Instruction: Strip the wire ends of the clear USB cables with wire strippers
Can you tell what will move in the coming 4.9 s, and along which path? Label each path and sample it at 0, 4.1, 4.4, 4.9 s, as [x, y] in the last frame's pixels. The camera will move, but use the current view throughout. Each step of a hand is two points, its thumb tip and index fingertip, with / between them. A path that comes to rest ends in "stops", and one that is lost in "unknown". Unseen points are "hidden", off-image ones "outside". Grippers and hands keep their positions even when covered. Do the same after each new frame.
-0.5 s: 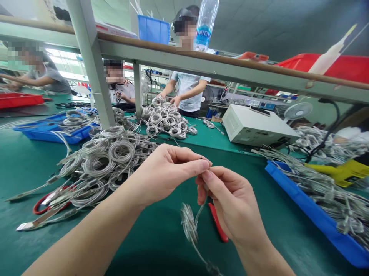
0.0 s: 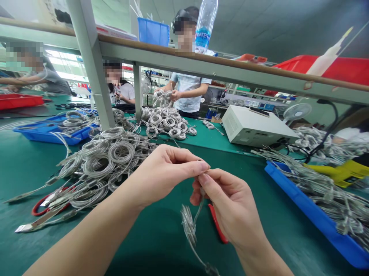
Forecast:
coiled clear USB cable: hidden [252, 186] [189, 219] [167, 218]
right hand: [201, 175]/[196, 182] [305, 157]/[297, 163] outside [198, 219]/[193, 223]

